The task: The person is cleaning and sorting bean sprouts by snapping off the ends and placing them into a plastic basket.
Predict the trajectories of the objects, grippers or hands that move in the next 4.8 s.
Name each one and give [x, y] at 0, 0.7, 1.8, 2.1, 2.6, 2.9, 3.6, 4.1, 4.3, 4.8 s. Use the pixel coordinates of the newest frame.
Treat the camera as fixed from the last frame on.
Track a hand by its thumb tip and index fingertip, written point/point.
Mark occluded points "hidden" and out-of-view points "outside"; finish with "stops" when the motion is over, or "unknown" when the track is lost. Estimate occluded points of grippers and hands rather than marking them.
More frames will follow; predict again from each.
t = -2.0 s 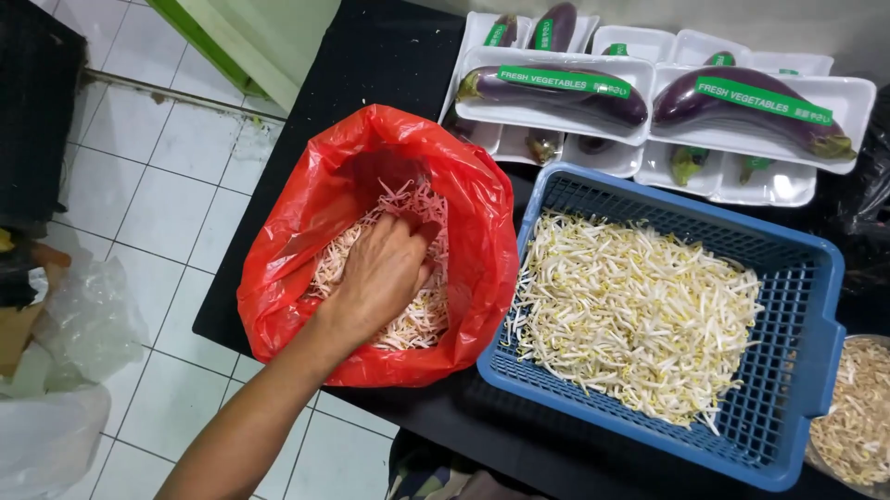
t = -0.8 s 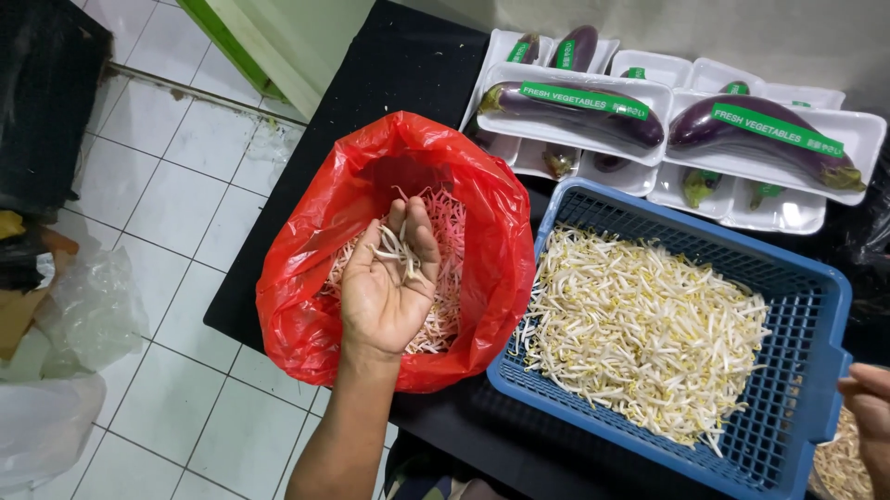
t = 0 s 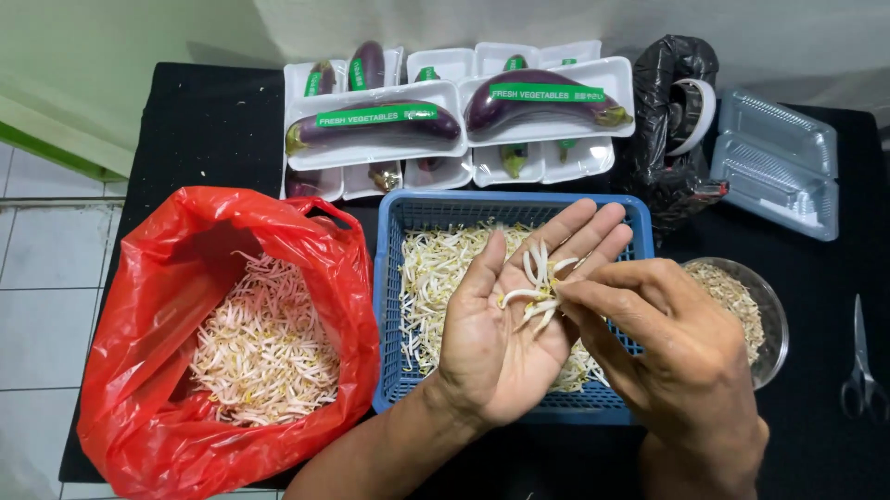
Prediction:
handful of bean sprouts: [540, 290] [533, 294] [742, 315] [680, 271] [518, 306] [517, 295] [526, 297] [555, 309] [569, 324] [568, 321]
single bean sprout: hidden [572, 260] outside [840, 325] [584, 283] [580, 283] [581, 285] hidden hidden hidden
left hand: [503, 228]/[588, 207] [535, 257]/[569, 252] [804, 317]/[767, 334] [758, 276]/[757, 276] [596, 291]/[597, 274] [591, 290]/[592, 287] [588, 289]/[587, 289] [535, 255]/[609, 269] [560, 269]/[625, 285] [565, 274]/[624, 296]
right hand: [568, 311]/[566, 287] [594, 260]/[599, 273] outside [877, 333]/[859, 333] [610, 279]/[615, 282] [615, 282]/[615, 298] [614, 285]/[614, 297] [718, 320]/[719, 297] [647, 322]/[644, 284] [607, 306]/[598, 290]

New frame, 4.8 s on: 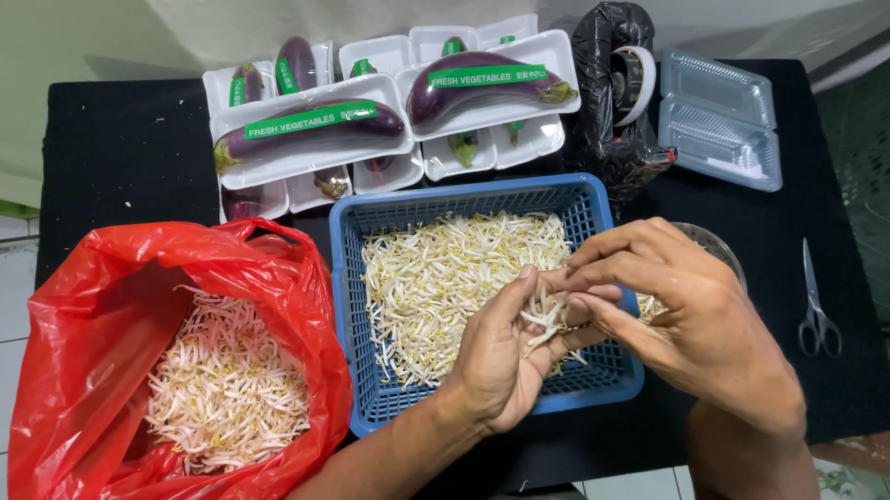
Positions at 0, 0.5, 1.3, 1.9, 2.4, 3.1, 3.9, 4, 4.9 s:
handful of bean sprouts: [542, 315] [540, 305] [537, 314] [534, 320] [552, 326] [549, 330] [540, 307] [538, 310] [551, 337]
left hand: [534, 268]/[594, 282] [572, 294]/[584, 279] [572, 289]/[577, 291] [515, 261]/[572, 274] [523, 265]/[597, 266] [536, 274]/[595, 272] [581, 303]/[587, 292] [586, 304]/[585, 294] [512, 269]/[597, 276]
right hand: [579, 299]/[568, 284] [596, 283]/[606, 273] [588, 294]/[591, 292] [678, 277]/[677, 282] [589, 325]/[587, 300] [576, 338]/[569, 313] [601, 298]/[606, 293] [596, 296]/[602, 292] [674, 300]/[673, 272]

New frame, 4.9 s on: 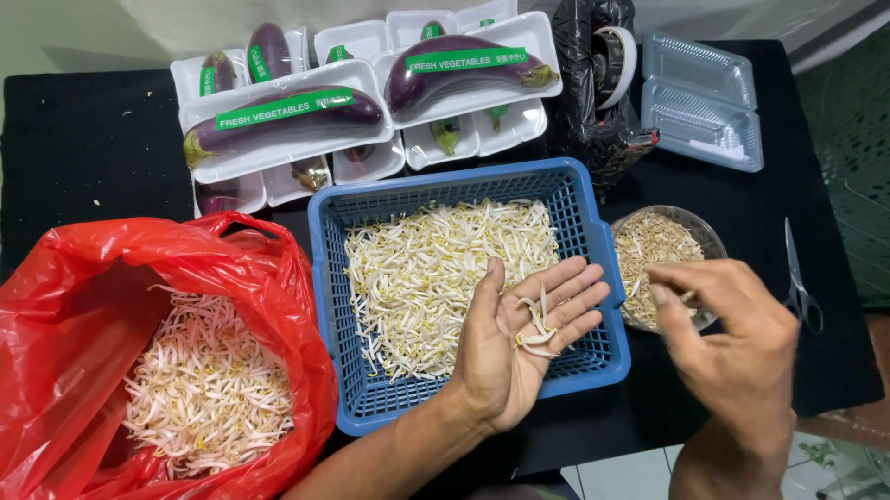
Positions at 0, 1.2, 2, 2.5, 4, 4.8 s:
handful of bean sprouts: [537, 326] [546, 344] [536, 346] [552, 287] [531, 337] [546, 329]
left hand: [495, 260]/[581, 264] [552, 287]/[566, 292] [496, 270]/[574, 277] [565, 293]/[559, 278] [479, 254]/[572, 254] [555, 288]/[572, 281]
right hand: [658, 286]/[655, 257] [591, 285]/[589, 297] [542, 322]/[534, 298] [576, 275]/[580, 267] [565, 340]/[556, 323] [578, 297]/[588, 298]

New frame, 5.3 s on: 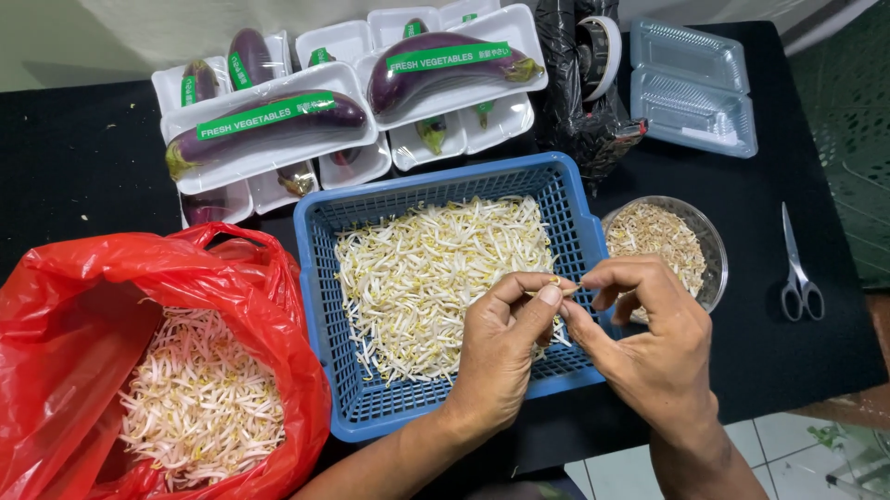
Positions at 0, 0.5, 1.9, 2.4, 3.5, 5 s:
handful of bean sprouts: [553, 287] hidden hidden hidden hidden [521, 321]
left hand: [555, 288]/[567, 288] [559, 289]/[569, 291] [502, 260]/[525, 260] [511, 264]/[544, 258] [525, 276]/[539, 261] [461, 254]/[549, 242]
right hand: [562, 304]/[585, 285] [566, 309]/[565, 275] [546, 286]/[548, 278] [592, 276]/[591, 264] [528, 298]/[527, 288] [538, 327]/[541, 313]

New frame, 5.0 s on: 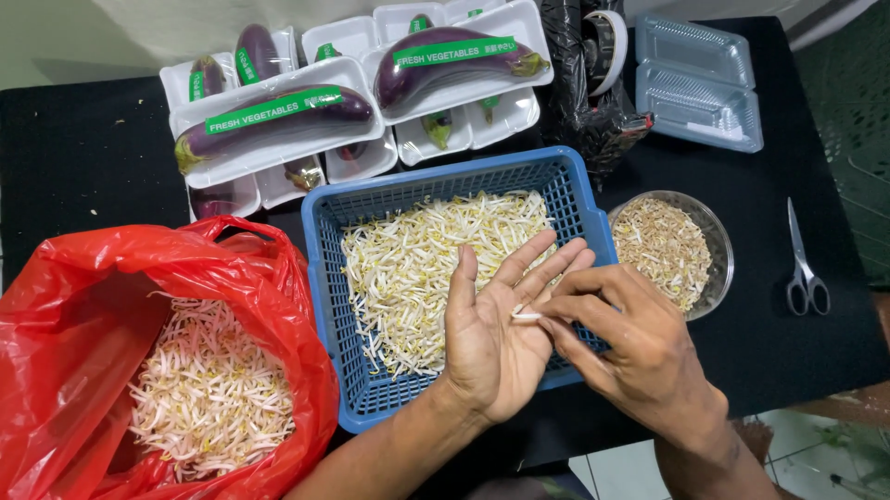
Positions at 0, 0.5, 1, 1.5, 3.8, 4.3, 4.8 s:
handful of bean sprouts: [526, 314] [560, 282] [511, 318] [525, 322] hidden hidden hidden
left hand: [467, 247]/[554, 236] [566, 297]/[559, 281] [478, 258]/[542, 256] [475, 257]/[560, 243] [266, 340]/[251, 321] [222, 336]/[233, 324] [153, 364]/[159, 325]
right hand: [543, 319]/[547, 305] [571, 280]/[576, 282] [662, 259]/[654, 268] [570, 342]/[555, 319] unknown

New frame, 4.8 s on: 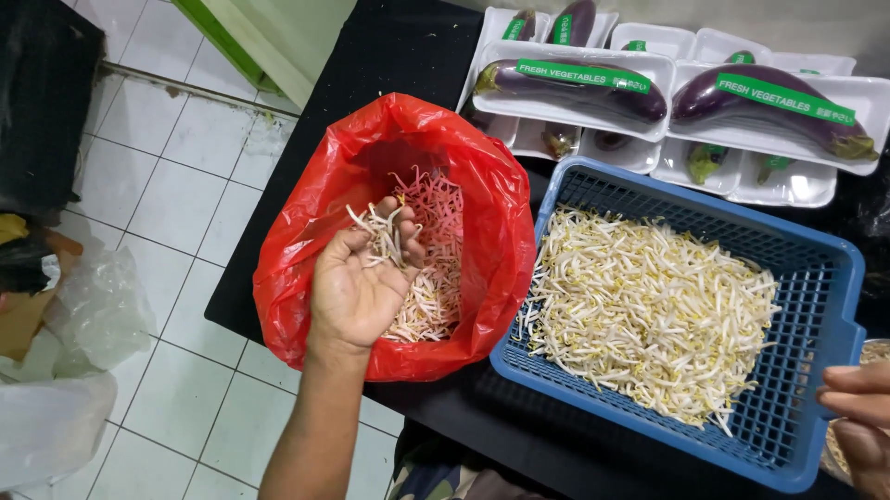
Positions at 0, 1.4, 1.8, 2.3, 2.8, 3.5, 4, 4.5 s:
handful of bean sprouts: [381, 235] [587, 315] [630, 363] [641, 367] [650, 373] [662, 380] [655, 381] [683, 361]
left hand: [371, 229]/[388, 204] [586, 288]/[606, 274] [645, 322]/[668, 325] [666, 337]/[659, 340] [682, 357]/[671, 365] [669, 323]/[742, 362] [668, 332]/[716, 360] [706, 373]/[705, 367]
right hand: [848, 413]/[834, 389] [708, 340]/[706, 354] [716, 337]/[716, 342] [696, 365]/[706, 334] [705, 354]/[713, 366] [808, 416]/[819, 390] [715, 379]/[722, 362] [734, 366]/[748, 371]

